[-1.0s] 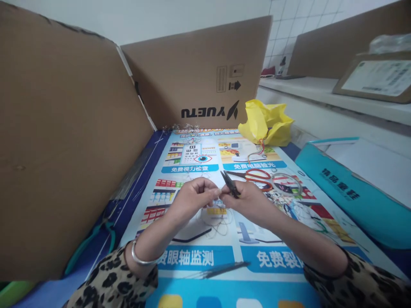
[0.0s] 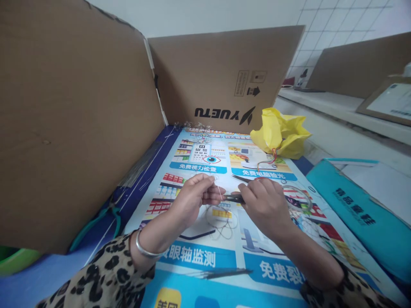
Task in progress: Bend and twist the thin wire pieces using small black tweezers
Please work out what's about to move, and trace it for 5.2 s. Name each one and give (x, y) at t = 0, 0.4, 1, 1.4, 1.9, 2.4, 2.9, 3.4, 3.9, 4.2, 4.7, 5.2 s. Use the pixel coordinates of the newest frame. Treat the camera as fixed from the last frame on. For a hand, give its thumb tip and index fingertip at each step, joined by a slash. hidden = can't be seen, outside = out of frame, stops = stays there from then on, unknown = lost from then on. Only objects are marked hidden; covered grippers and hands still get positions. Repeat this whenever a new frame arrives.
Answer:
small black pliers-style tweezers: (237, 198) (235, 202) (235, 202) (235, 201) (237, 204) (230, 205) (227, 209) (227, 210) (227, 209) (229, 207) (237, 220) (242, 199)
thin looped wire piece: (222, 217) (221, 218) (221, 218) (221, 218) (222, 220) (221, 221) (221, 225) (221, 226) (222, 225) (222, 223) (228, 232) (225, 218)
left hand: (215, 177)/(214, 185) (217, 179)/(214, 187) (218, 181)/(215, 189) (220, 181)/(218, 188) (221, 186)/(225, 189) (218, 188)/(220, 190) (222, 193)/(223, 196) (222, 193)/(224, 198) (221, 190)/(223, 197) (220, 190)/(224, 196) (228, 221)/(234, 221) (225, 200)/(232, 201)
right hand: (245, 192)/(242, 188) (243, 195)/(240, 190) (242, 195)/(240, 193) (244, 198)/(239, 197) (248, 202)/(245, 205) (239, 198)/(234, 190) (234, 200)/(229, 191) (232, 200)/(228, 193) (235, 200)/(229, 193) (238, 201)/(234, 199) (237, 219)/(241, 224) (230, 203)/(234, 208)

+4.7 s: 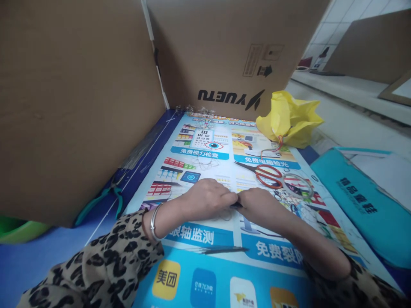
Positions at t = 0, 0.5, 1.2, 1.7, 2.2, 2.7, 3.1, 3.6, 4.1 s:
small black pliers-style tweezers: (238, 204) (244, 184) (240, 187) (237, 189) (238, 189) (238, 190) (239, 189) (239, 189) (241, 186)
thin looped wire piece: (228, 214) (226, 201) (223, 201) (223, 202) (223, 202) (224, 202) (224, 202) (223, 202) (221, 200)
left hand: (229, 204)/(235, 204) (227, 183)/(234, 185) (217, 186)/(218, 185) (220, 183)/(217, 187) (220, 184)/(216, 189) (220, 185)/(215, 188) (223, 191)/(218, 187) (224, 194)/(221, 197) (225, 188)/(218, 196)
right hand: (237, 203)/(241, 207) (232, 187)/(235, 192) (232, 187)/(233, 188) (233, 189)/(230, 189) (233, 189)/(230, 189) (233, 189)/(230, 189) (232, 188)/(230, 188) stops

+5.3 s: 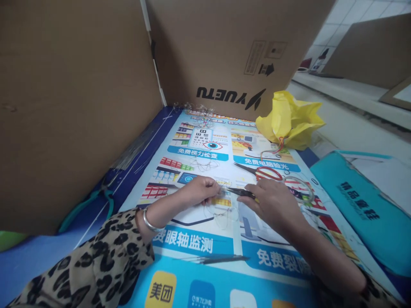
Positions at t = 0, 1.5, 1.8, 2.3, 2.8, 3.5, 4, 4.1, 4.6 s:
thin looped wire piece: (217, 204) (221, 211) stops
right hand: (240, 198)/(248, 192) (238, 199)/(245, 189) (238, 200)/(245, 189) (238, 201)/(245, 193) (238, 201)/(244, 194) stops

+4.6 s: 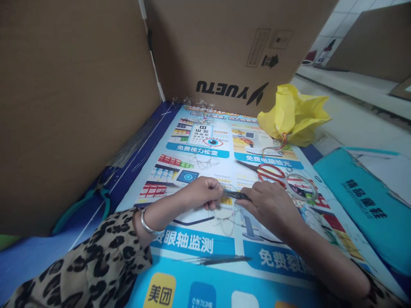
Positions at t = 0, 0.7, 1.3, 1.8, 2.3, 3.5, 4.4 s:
small black pliers-style tweezers: (239, 196) (246, 187) (247, 188) (247, 191) (245, 196) (241, 199) (240, 198)
thin looped wire piece: (223, 211) (224, 203) (225, 204) (224, 204) (223, 207) (222, 213) (223, 213)
left hand: (224, 194)/(220, 198) (222, 192)/(219, 195) (221, 193)/(219, 197) (219, 191)/(220, 194) (216, 191)/(218, 196) (223, 193)/(223, 193) (230, 206)/(227, 204)
right hand: (239, 200)/(244, 194) (245, 191)/(248, 183) (247, 193)/(252, 185) (247, 195)/(258, 194) (245, 199)/(255, 199) (242, 201)/(252, 202) (241, 202)/(250, 199)

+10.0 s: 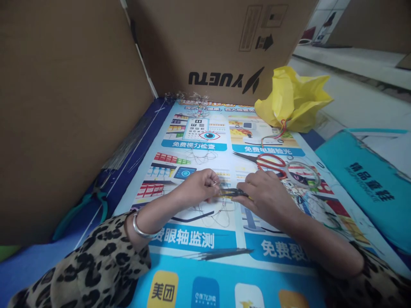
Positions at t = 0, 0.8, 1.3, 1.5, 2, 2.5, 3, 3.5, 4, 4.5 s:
left hand: (220, 191)/(219, 185) (220, 195)/(219, 188) (220, 193)/(217, 187) (220, 192)/(217, 187) (219, 190)/(216, 184) (220, 187)/(216, 183) (219, 185)/(215, 182) (220, 185)/(215, 181) (222, 180)/(216, 179) (222, 182)/(216, 180)

